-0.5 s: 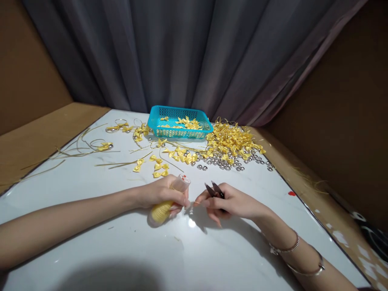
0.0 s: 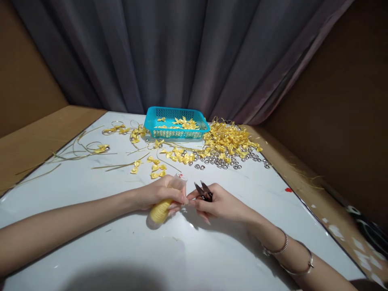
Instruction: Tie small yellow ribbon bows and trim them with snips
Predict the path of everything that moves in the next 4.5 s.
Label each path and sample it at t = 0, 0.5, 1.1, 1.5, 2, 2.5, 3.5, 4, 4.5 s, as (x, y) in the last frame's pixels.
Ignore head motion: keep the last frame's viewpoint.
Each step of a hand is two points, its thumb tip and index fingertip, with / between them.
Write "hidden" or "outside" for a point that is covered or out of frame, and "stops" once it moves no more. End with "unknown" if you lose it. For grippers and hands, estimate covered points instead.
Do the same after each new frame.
yellow thread spool: (166, 204) (166, 203) (165, 191) (166, 192) (166, 193) (167, 196) stops
black thread snips: (205, 194) (212, 187) (206, 200) (201, 198) (199, 196) (199, 197) (201, 193) stops
left hand: (189, 202)/(180, 202) (188, 200)/(179, 200) (184, 176)/(176, 179) (185, 176)/(177, 181) (187, 178)/(176, 187) (187, 182)/(179, 186) (185, 184)/(177, 186) stops
right hand: (191, 205)/(181, 206) (196, 194)/(190, 195) (196, 181)/(189, 206) (195, 181)/(185, 201) (196, 179)/(183, 195) (194, 182)/(186, 197) (197, 189)/(198, 199) stops

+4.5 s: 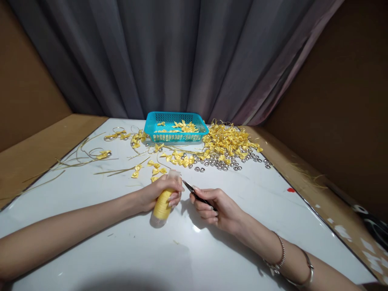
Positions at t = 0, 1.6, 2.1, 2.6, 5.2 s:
yellow thread spool: (164, 200) (164, 202) (165, 201) (163, 200) (131, 172)
left hand: (184, 189)/(176, 191) (185, 191)/(175, 192) (183, 189)/(174, 191) (182, 186)/(183, 192) (139, 158)/(144, 164)

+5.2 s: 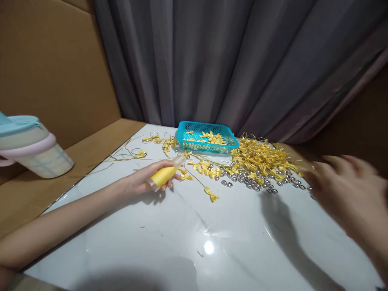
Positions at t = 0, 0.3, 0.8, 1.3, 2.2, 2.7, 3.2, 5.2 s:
yellow thread spool: (166, 174) (168, 177) (169, 182) (173, 196) (157, 150) (171, 184) (149, 142) hidden
left hand: (175, 163)/(177, 169) (180, 166)/(183, 169) (182, 170)/(180, 178) (187, 175)/(179, 205) (168, 144)/(159, 159) (175, 186)/(180, 174) (162, 140)/(151, 153) unknown

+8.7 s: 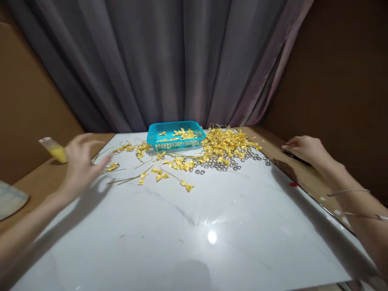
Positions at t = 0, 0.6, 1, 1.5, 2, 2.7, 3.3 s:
left hand: (110, 153)/(101, 143) (160, 235)/(155, 221) (174, 199)/(170, 190) (196, 207)/(189, 188) (186, 164)/(180, 179) (157, 113)/(161, 124) (204, 107)/(197, 126)
right hand: (279, 147)/(282, 148) (172, 192)/(173, 193) (159, 187)/(170, 183) (194, 199)/(197, 193) (197, 169)/(202, 169) (184, 129)/(190, 136) (203, 135)/(200, 141)

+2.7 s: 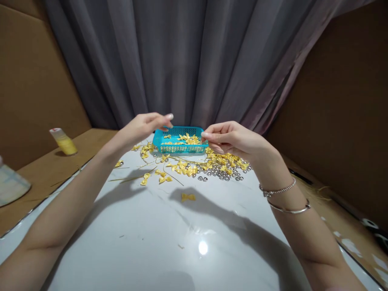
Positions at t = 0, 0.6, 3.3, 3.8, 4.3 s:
left hand: (175, 118)/(175, 128) (220, 118)/(213, 135) unknown
right hand: (200, 137)/(204, 143) (217, 145)/(212, 150) (258, 189)/(265, 202) (262, 201)/(269, 208) (213, 155)/(212, 153)

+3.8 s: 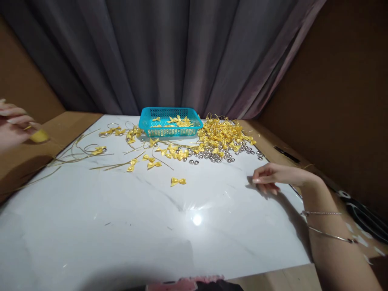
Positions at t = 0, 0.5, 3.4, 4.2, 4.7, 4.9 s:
right hand: (251, 180)/(258, 186) (202, 135)/(202, 134) (220, 189)/(227, 197) (227, 178)/(224, 181) (215, 197)/(217, 201) (213, 194)/(209, 200)

